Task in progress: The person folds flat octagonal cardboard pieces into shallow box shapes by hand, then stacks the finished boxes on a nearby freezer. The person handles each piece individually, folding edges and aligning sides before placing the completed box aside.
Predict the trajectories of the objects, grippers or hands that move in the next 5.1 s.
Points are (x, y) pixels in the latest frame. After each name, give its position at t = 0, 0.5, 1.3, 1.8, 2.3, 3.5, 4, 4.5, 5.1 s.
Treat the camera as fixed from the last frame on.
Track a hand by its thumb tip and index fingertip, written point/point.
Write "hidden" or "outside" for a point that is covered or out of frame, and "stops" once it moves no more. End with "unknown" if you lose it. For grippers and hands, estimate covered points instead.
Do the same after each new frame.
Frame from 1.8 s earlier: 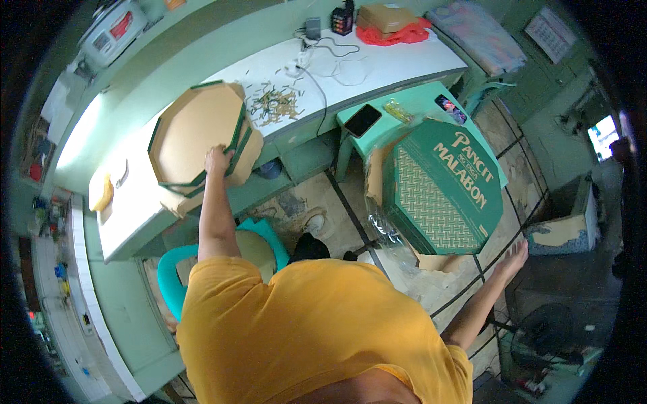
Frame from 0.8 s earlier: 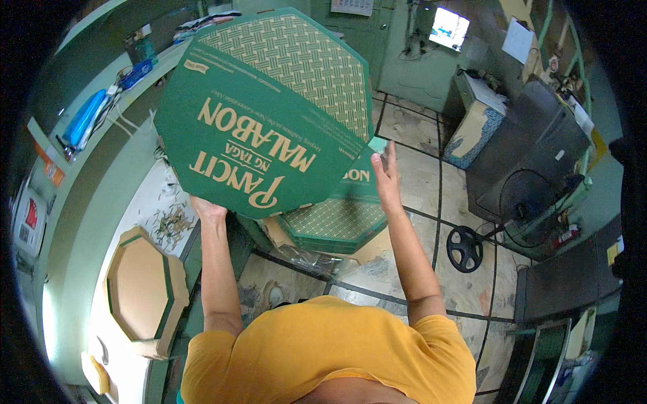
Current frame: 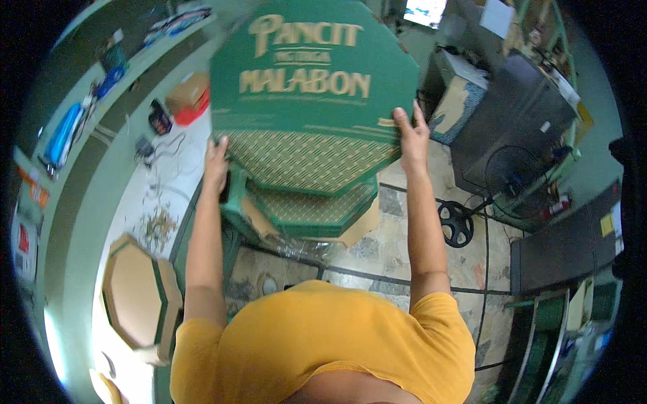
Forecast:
green octagonal cardboard box: (311, 96) (300, 147) (305, 155) (308, 163) stops
green octagonal cardboard box: (134, 296) (134, 296) (134, 296) (134, 296) (118, 286) (286, 42) (292, 80) (310, 63) (314, 141)
left hand: (221, 137)/(216, 130) (243, 161)/(235, 161) (248, 166)/(240, 167) (194, 194)/(183, 193) (154, 287)/(147, 287) (122, 118)/(145, 116) (98, 134)/(122, 137) (215, 110)/(213, 102) (242, 152)/(236, 154)
right hand: (395, 111)/(408, 98) (379, 140)/(381, 142) (381, 146)/(376, 151) (414, 146)/(413, 148) (409, 112)/(404, 113) (357, 79)/(366, 32) (389, 91)/(385, 83) (404, 91)/(412, 84) (386, 143)/(386, 146)

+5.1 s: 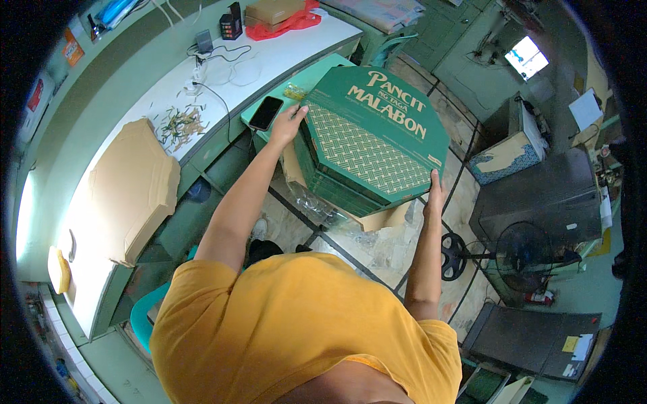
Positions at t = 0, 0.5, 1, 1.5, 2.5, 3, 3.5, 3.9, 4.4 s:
green octagonal cardboard box: (376, 131) (372, 135) (366, 136) (366, 141) (377, 154) (383, 164) (361, 179) (380, 262) (320, 300)
stack of green octagonal boxes: (346, 202) (346, 202) (346, 202) (329, 197) hidden hidden (330, 171) (369, 235) (339, 273)
left hand: (307, 107)/(297, 104) (306, 111)/(296, 108) (286, 122)/(289, 125) (287, 126)/(294, 131) (324, 118)/(330, 125) (338, 119)/(344, 127) (359, 120)/(367, 129) (403, 209)/(404, 220) (370, 278)/(367, 287)
right hand: (436, 169)/(432, 170) (431, 172)/(428, 176) (426, 186)/(409, 179) (417, 193)/(405, 189) (419, 206)/(413, 204) (405, 225)/(404, 224) (338, 238)/(340, 240) (353, 274)/(353, 275) (271, 302)/(276, 304)

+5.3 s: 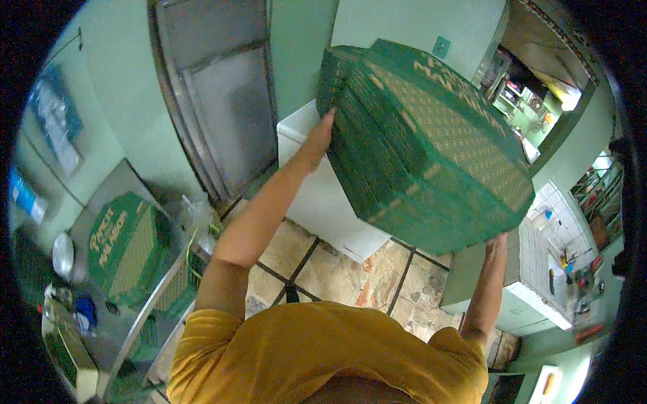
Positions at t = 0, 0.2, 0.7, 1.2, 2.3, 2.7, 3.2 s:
green octagonal cardboard box: (414, 192) (441, 142) (517, 209) hidden hidden (543, 344) (543, 344)
green octagonal cardboard box: (445, 126) (461, 104) (593, 186) hidden hidden hidden hidden
stack of green octagonal boxes: (382, 187) (426, 223) outside hidden hidden hidden hidden
left hand: (333, 109)/(350, 116) (311, 113)/(334, 116) unknown
right hand: (507, 205)/(493, 199) (535, 212)/(519, 201) unknown

